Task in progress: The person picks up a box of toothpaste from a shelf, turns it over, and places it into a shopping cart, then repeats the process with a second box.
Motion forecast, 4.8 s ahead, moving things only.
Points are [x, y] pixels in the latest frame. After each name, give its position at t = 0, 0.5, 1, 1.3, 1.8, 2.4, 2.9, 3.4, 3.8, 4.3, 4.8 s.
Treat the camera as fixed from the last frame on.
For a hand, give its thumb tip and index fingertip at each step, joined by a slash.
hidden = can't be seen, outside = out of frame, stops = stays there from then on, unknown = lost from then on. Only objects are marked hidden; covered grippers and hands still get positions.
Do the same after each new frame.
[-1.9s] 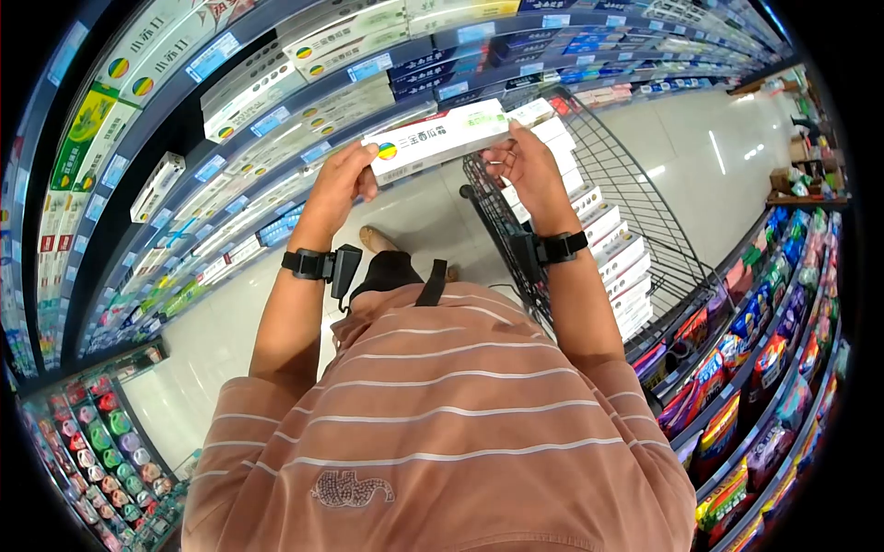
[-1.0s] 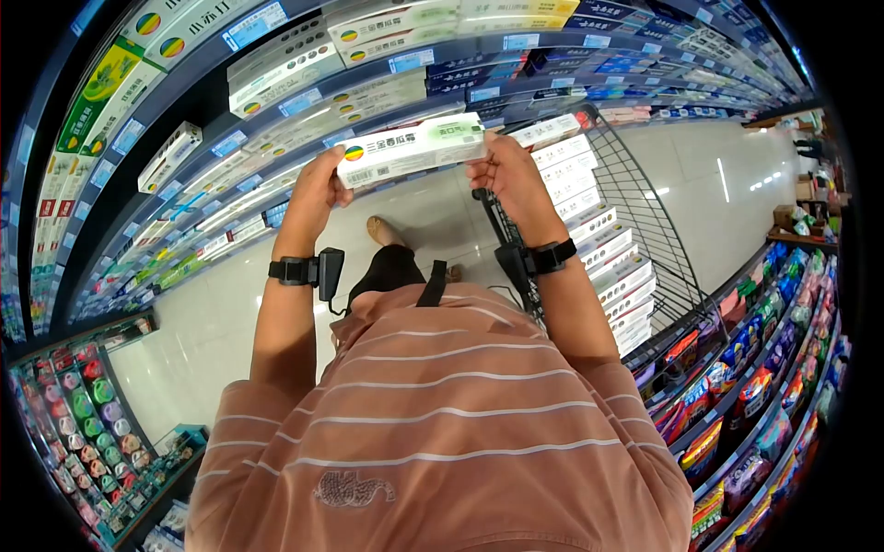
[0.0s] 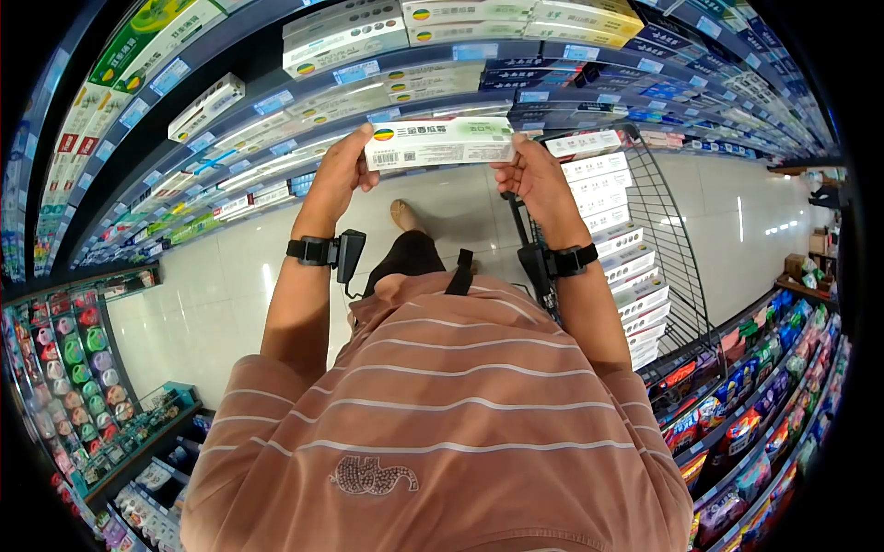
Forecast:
white and green toothpaste box: [439, 142] [431, 146] [415, 147] [414, 153] [412, 178] [430, 184] [428, 181] [425, 190] [422, 171] [357, 172] [318, 170]
left hand: [367, 125]/[386, 147] [358, 128]/[379, 153] [345, 133]/[366, 156] [344, 141]/[366, 165] [342, 170]/[365, 188] [361, 171]/[382, 192] [358, 171]/[378, 193] [358, 179]/[379, 197] [354, 157]/[376, 178] [298, 163]/[318, 182] [264, 162]/[284, 180]
right hand: [519, 136]/[508, 150] [509, 137]/[495, 150] [491, 133]/[478, 147] [491, 137]/[476, 152] [488, 163]/[476, 175] [506, 173]/[490, 184] [502, 169]/[485, 181] [500, 177]/[484, 187] [498, 165]/[480, 175] [425, 156]/[415, 168] [381, 150]/[376, 163]

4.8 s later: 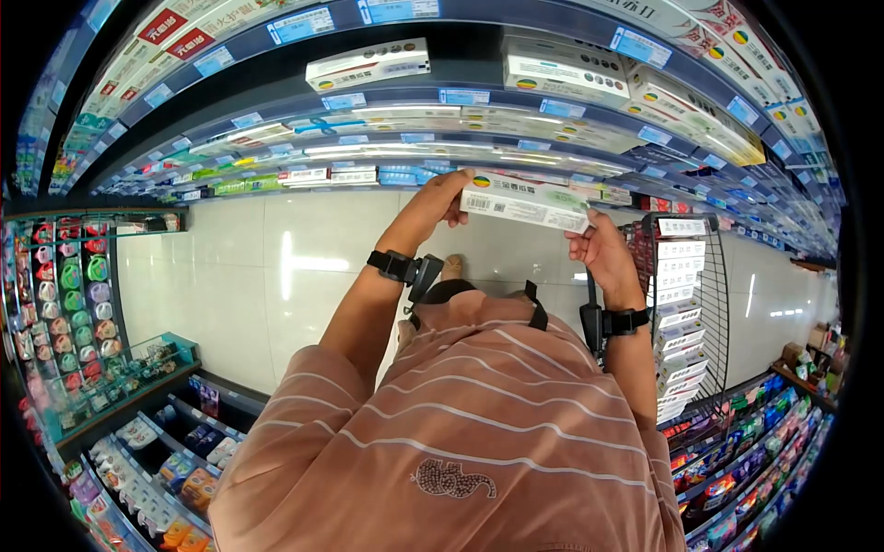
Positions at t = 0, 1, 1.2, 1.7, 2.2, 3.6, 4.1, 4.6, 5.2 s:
white and green toothpaste box: [525, 201] [474, 192] [470, 194] [468, 197] [471, 199] [487, 199] [511, 211] [513, 216] [521, 220]
left hand: [469, 168]/[478, 195] [415, 164]/[430, 190] [410, 166]/[426, 189] [407, 170]/[423, 191] [409, 162]/[425, 190] [396, 132]/[398, 128] [372, 75]/[365, 42] [363, 70]/[365, 46] [355, 76]/[359, 51]
right hand: [594, 210]/[575, 215] [548, 197]/[532, 205] [545, 198]/[525, 203] [538, 201]/[520, 203] [540, 200]/[519, 206] [553, 211]/[534, 202] [574, 231]/[555, 219] [574, 237]/[557, 227] [579, 242]/[563, 231]

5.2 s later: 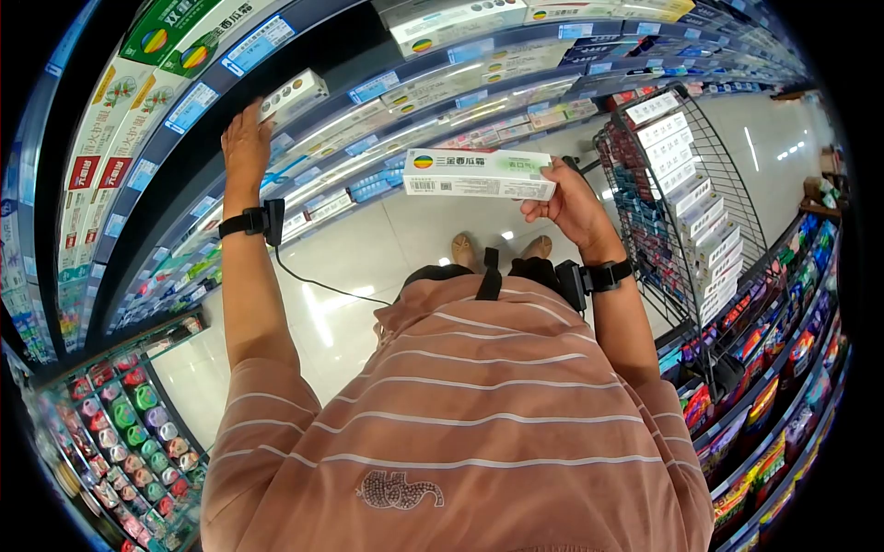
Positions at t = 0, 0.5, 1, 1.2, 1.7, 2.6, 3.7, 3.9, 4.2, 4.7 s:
white and green toothpaste box: [479, 174] [486, 175] [499, 173] [496, 171] [490, 153] [450, 134] [473, 150] [470, 152] [464, 152] [459, 170]
left hand: [268, 122]/[260, 99] [383, 124]/[383, 96] [400, 118]/[396, 84] [402, 116]/[395, 85] [406, 116]/[436, 123] [334, 104]/[387, 111] [470, 125]/[470, 99] [469, 125]/[475, 100] [464, 125]/[472, 101] [463, 145]/[472, 123]
right hand: [546, 167]/[527, 164] [553, 171]/[533, 168] [564, 173]/[544, 171] [562, 169]/[541, 167] [562, 149]/[532, 152] [553, 116]/[509, 148] [474, 148]/[460, 131] [472, 150]/[457, 135] [466, 150]/[453, 139] [481, 146]/[466, 145]

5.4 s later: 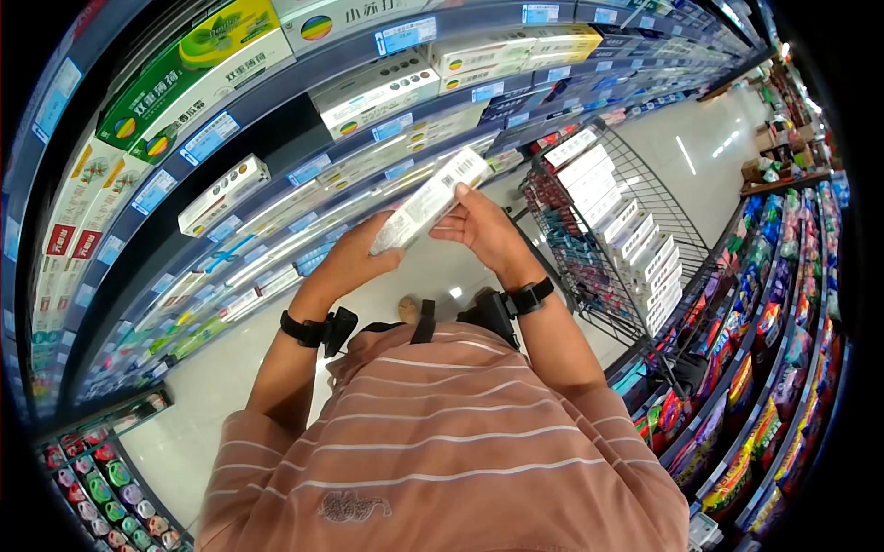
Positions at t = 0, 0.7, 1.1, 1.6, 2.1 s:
white and green toothpaste box: [430, 201] [412, 207] [415, 222] [397, 232] [378, 197]
left hand: [402, 254]/[397, 214] [385, 249]/[402, 240] [360, 202]/[369, 193] [334, 195]/[351, 202] [317, 208]/[322, 193]
right hand: [458, 189]/[439, 193] [432, 210]/[424, 194] [432, 218]/[419, 198] [435, 214]/[420, 209] [450, 198]/[441, 173]

